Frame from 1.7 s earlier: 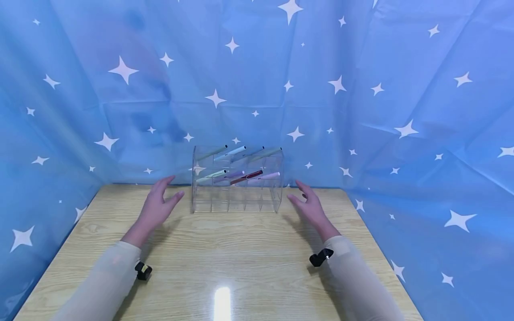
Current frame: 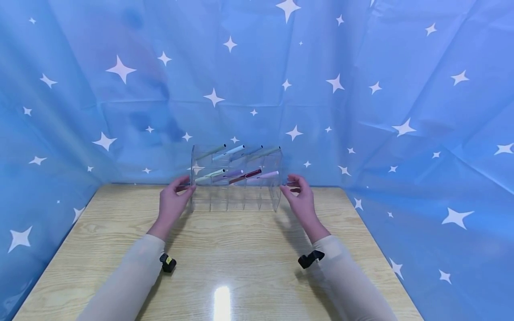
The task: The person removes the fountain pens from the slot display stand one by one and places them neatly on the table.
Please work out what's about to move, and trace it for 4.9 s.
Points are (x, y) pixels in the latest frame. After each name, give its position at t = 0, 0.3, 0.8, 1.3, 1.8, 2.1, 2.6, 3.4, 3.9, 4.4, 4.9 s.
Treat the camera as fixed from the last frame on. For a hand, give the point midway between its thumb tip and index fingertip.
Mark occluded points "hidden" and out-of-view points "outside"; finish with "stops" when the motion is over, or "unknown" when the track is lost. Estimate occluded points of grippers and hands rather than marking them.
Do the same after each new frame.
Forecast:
pale pink fountain pen: (262, 177) (262, 177) (262, 177) (262, 177) (262, 177) (261, 177) (262, 176) (270, 170) (276, 173) (268, 182) (258, 194)
right hand: (291, 181) (288, 180) (284, 176) (278, 173) (275, 171) (274, 170) (272, 171) (278, 167) (285, 166) (277, 173) (265, 185)

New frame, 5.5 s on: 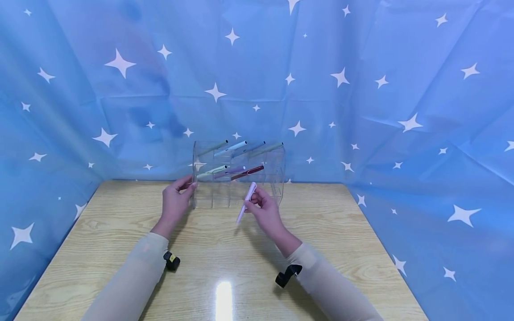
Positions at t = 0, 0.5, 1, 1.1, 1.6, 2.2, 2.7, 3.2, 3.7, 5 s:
pale pink fountain pen: (246, 202) (235, 212) (220, 221) (217, 221) (207, 224) (202, 227) stops
right hand: (251, 197) (239, 209) (226, 216) (223, 216) (212, 216) (208, 217) (207, 219) (209, 218) (213, 219) (260, 177)

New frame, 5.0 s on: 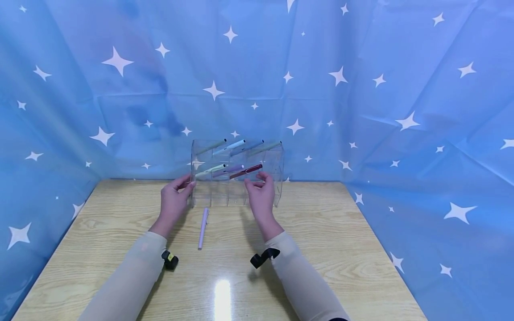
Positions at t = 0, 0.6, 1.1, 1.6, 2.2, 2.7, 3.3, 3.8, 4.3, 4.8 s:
dark red fountain pen: (246, 171) (246, 171) (245, 171) (245, 170) (256, 164) (262, 166) (254, 174) (243, 187) (237, 198) (230, 208)
right hand: (258, 175) (255, 172) (251, 171) (250, 170) (259, 164) (266, 164) (260, 170) (250, 183) (243, 193) (235, 203)

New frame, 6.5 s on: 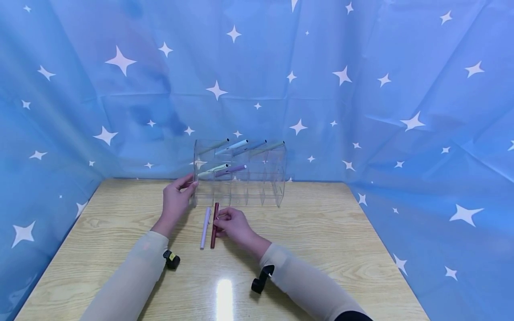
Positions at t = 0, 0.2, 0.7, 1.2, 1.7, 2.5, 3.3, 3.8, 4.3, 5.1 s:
right hand: (221, 220) (220, 220) (219, 221) (219, 222) (219, 221) (230, 208) (251, 174) (244, 169) (234, 170) (234, 168)

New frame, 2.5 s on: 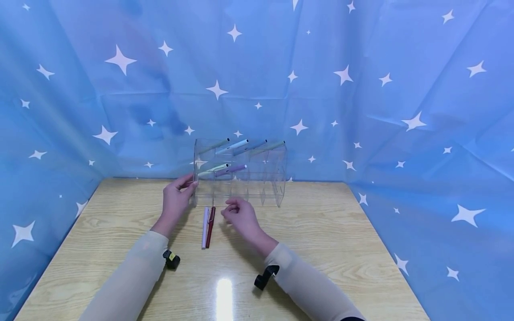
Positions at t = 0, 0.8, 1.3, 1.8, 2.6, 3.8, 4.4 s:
purple fountain pen: (231, 170) (231, 170) (231, 170) (230, 170) (230, 169) (248, 172) (241, 184)
right hand: (230, 208) (251, 174) (245, 169) (235, 170) (235, 167) (252, 169) (246, 181)

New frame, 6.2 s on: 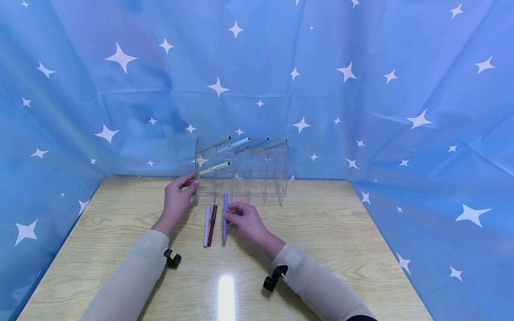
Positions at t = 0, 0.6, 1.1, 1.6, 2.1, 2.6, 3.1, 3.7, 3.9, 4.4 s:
purple fountain pen: (225, 216) (221, 222) (220, 225) stops
right hand: (230, 213) (226, 217) (224, 219) (223, 220) (224, 219) (224, 219) (230, 202) (234, 185) (235, 180) (232, 170)

